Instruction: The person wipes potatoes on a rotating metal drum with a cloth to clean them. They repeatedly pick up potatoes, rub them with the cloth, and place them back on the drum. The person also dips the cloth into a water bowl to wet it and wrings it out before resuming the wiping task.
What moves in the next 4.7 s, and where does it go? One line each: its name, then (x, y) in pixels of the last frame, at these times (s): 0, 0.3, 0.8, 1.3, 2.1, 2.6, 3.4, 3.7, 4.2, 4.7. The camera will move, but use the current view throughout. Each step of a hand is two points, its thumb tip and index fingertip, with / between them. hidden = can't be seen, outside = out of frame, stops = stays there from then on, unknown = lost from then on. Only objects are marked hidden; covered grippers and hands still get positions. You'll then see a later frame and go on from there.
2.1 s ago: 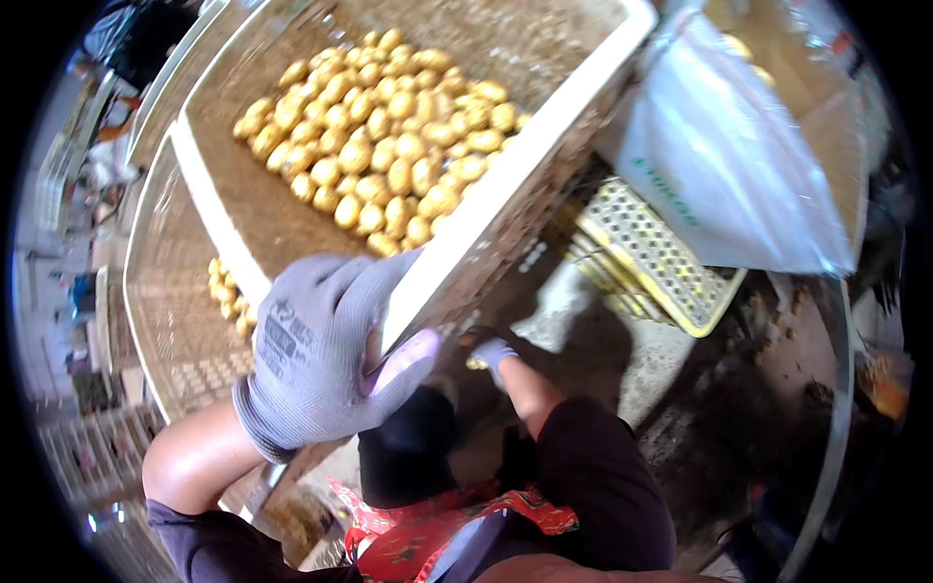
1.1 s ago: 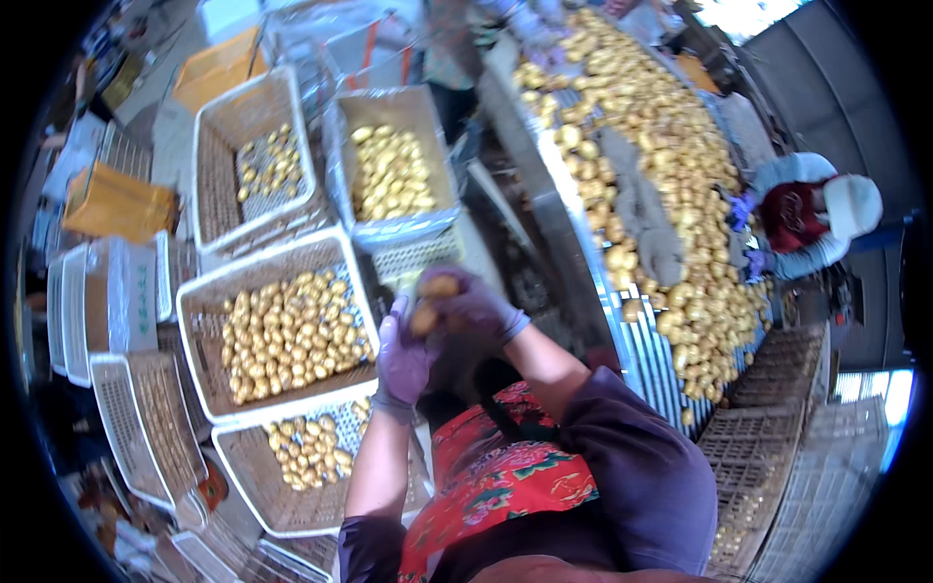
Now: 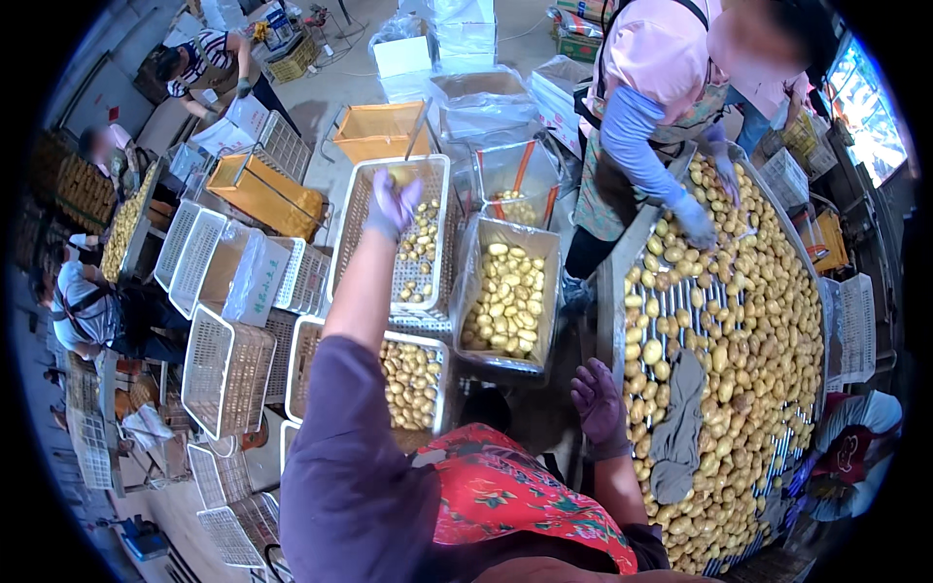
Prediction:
grey-brown wiping cloth: (678, 426) (678, 426) (669, 421) (693, 442) (673, 424) (691, 451) (721, 379) (739, 386) (728, 392) (706, 402)
left hand: (385, 169)/(402, 169) (502, 218)/(503, 227) (633, 414)/(649, 397) (724, 400)/(744, 378) (495, 173)/(504, 178) (645, 388)/(685, 349) (720, 335)/(746, 333) (737, 370)/(761, 373) (715, 367)/(735, 361) (689, 397)/(717, 393)
right hand: (608, 372)/(595, 360) (620, 358)/(619, 344) (646, 480)/(676, 470) (679, 490)/(691, 477) (655, 470)/(665, 460) (711, 519)/(728, 503) (715, 423)/(740, 414) (724, 411)/(742, 404) (722, 433)/(731, 430) (675, 435)/(692, 424)

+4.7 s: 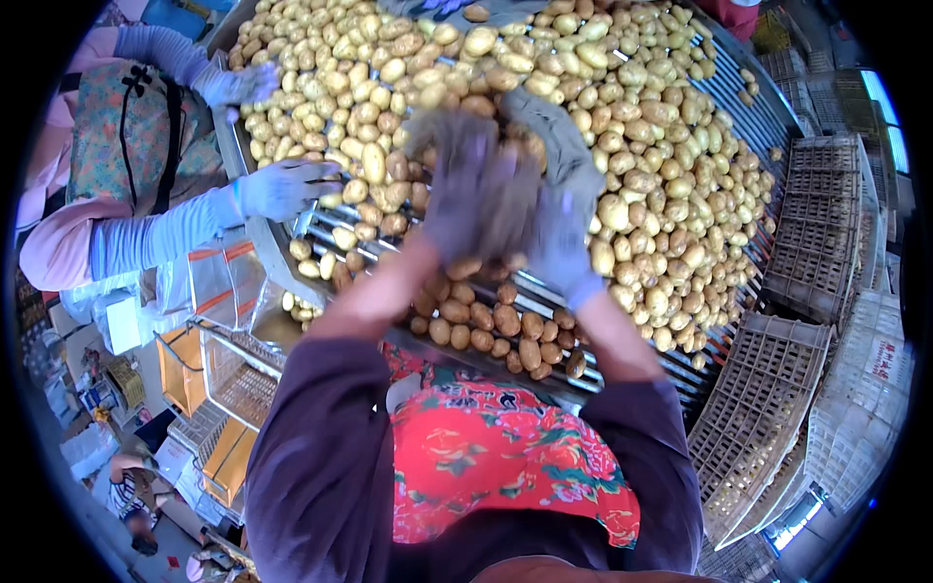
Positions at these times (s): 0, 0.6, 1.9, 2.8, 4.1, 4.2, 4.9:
grey-brown wiping cloth: (513, 172) (447, 145) (481, 204) (440, 169) (519, 221) (585, 192) (526, 159)
left hand: (483, 214)/(499, 173) (384, 136)/(375, 98) (449, 208)/(456, 168) (420, 152)/(410, 112) (476, 171)/(466, 131) (516, 162)/(514, 112) (512, 185)/(517, 153)
right hand: (529, 246)/(529, 213) (512, 187)/(531, 135) (511, 271)/(514, 237) (459, 254)/(455, 223) (605, 248)/(581, 223) (653, 230)/(653, 200) (545, 214)/(562, 185)

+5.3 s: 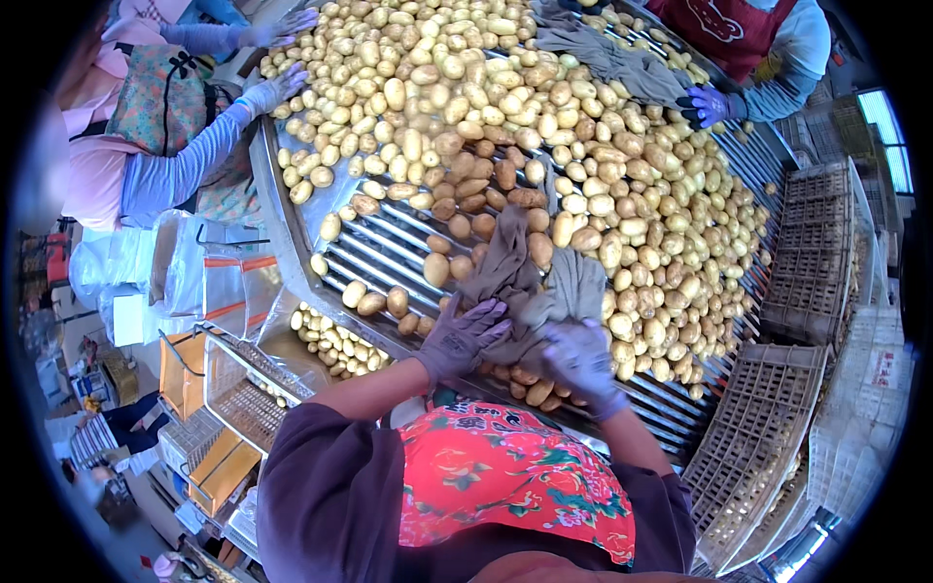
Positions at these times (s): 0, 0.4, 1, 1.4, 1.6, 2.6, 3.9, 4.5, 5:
grey-brown wiping cloth: (528, 289) (613, 322) (546, 304) (456, 234) (460, 233) (457, 248) (495, 276) (378, 379) (590, 289)
left hand: (490, 331)/(510, 303) (564, 286)/(580, 289) (489, 317)/(489, 330) (420, 300)/(409, 288) (425, 296)/(412, 285) (434, 320)/(423, 307) (437, 289)/(447, 266) (231, 437)/(262, 377) (494, 261)/(512, 228)
right hand: (551, 340)/(551, 321) (680, 350)/(677, 318) (588, 230)/(612, 211) (687, 326)/(701, 310) (724, 354)/(730, 343) (726, 272)/(733, 260) (582, 331)/(613, 300) (499, 292)/(496, 254) (658, 310)/(681, 270)

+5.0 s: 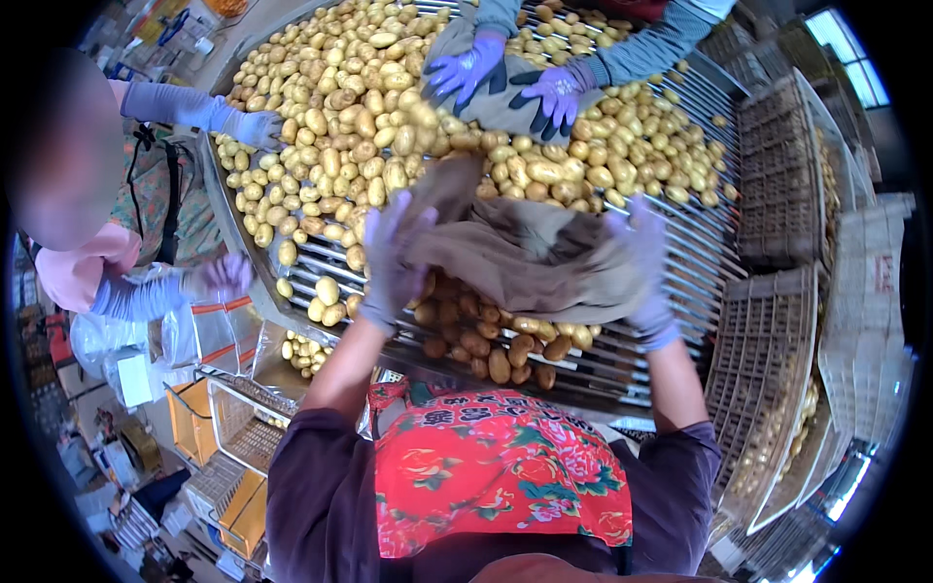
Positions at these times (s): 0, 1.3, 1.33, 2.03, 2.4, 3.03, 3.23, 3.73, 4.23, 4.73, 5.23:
grey-brown wiping cloth: (518, 255) (441, 220) (435, 218) (424, 182) (438, 198) (508, 272) (433, 251) (454, 290) (443, 251) (440, 144) (444, 156)
left hand: (421, 249)/(430, 216) (376, 228)/(375, 202) (350, 217)/(350, 189) (408, 214)/(404, 187) (409, 200)/(401, 178) (431, 352)/(440, 338) (326, 291)/(343, 276) (427, 327)/(434, 293) (422, 276)/(428, 265) (434, 143)/(432, 112) (436, 177)/(443, 142)
right hand: (598, 261)/(610, 214) (513, 254)/(512, 216) (516, 236)/(517, 200) (461, 259)/(452, 221) (484, 229)/(465, 202) (568, 282)/(594, 260) (477, 249)/(485, 218) (483, 348)/(475, 317) (491, 297)/(479, 268) (438, 183)/(448, 143) (460, 193)/(467, 170)

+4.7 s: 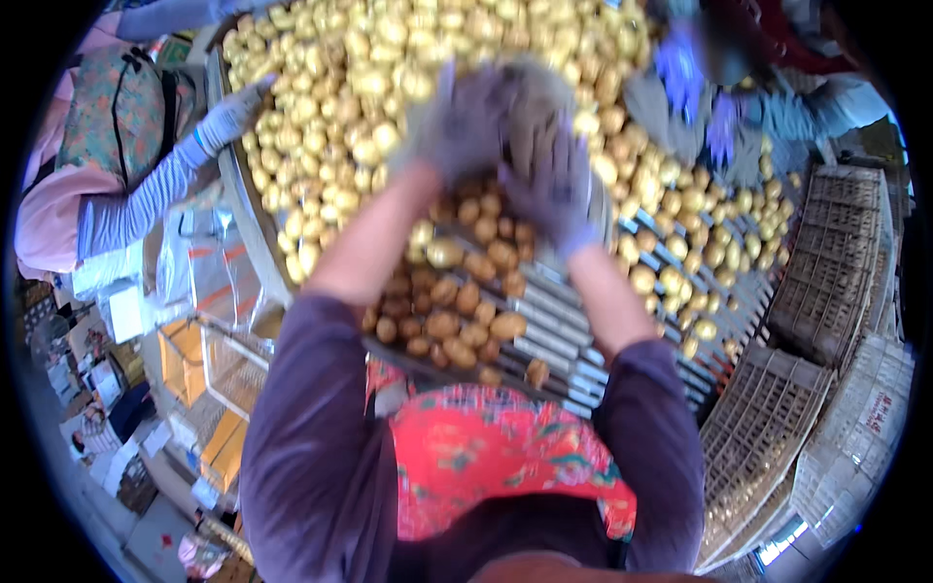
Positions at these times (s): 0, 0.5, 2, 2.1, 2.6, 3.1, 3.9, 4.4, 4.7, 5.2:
grey-brown wiping cloth: (518, 124) (519, 140) (517, 145) (513, 152) (511, 158) (667, 383) (482, 151) (487, 164) (493, 331) (503, 292)
oblong tan potato: hidden hidden (476, 355) (428, 386) hidden hidden hidden hidden hidden hidden
left hand: (509, 119)/(514, 80) (503, 163)/(523, 124) (489, 368)/(481, 339) (440, 402)/(443, 376) (289, 388)/(274, 374) (556, 269)/(520, 193) (472, 182)/(474, 164) (474, 205)/(482, 181) (455, 356)/(482, 334) (487, 308)/(497, 275)
right hand: (505, 172)/(531, 129) (528, 189)/(542, 162) (539, 208)/(575, 180) (538, 213)/(571, 183) (574, 208)/(588, 183) outside (496, 207)/(519, 159) (520, 228)/(531, 193) (520, 380)/(526, 342) (538, 324)/(539, 301)

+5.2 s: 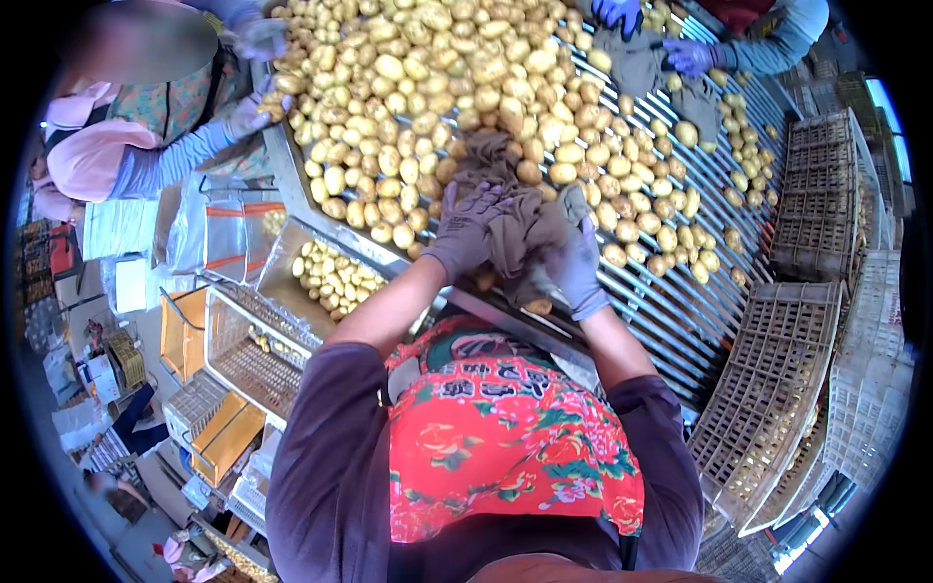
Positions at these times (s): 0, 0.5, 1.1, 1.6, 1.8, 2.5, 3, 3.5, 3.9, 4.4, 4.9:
grey-brown wiping cloth: (513, 211) (704, 163) (433, 144) (489, 59) (502, 109) (487, 148) (492, 145) (510, 150) (498, 140) (496, 128) (493, 121)
round yellow potato with a dark spot: hidden hidden hidden hidden hidden hidden (438, 17) (450, 48) (393, 120) (307, 244) (296, 359)
left hand: (498, 229)/(507, 199) (571, 160)/(558, 126) (399, 115)/(394, 83) (470, 50)/(482, 16) (474, 126)/(487, 80) (434, 12)/outside (434, 30)/(449, 11) (452, 67)/(450, 28) (410, 140)/(396, 90) (310, 260)/(297, 218) (278, 365)/(281, 351)
right hand: (546, 240)/(546, 216) (739, 204)/(778, 155) (464, 204)/(455, 185) (525, 100)/(538, 67) (544, 139)/(551, 108) (535, 185)/(550, 147) (533, 183)/(550, 143) (536, 173)/(550, 135) (542, 158)/(556, 125) (549, 155)/(562, 116) (548, 147)/(556, 113)

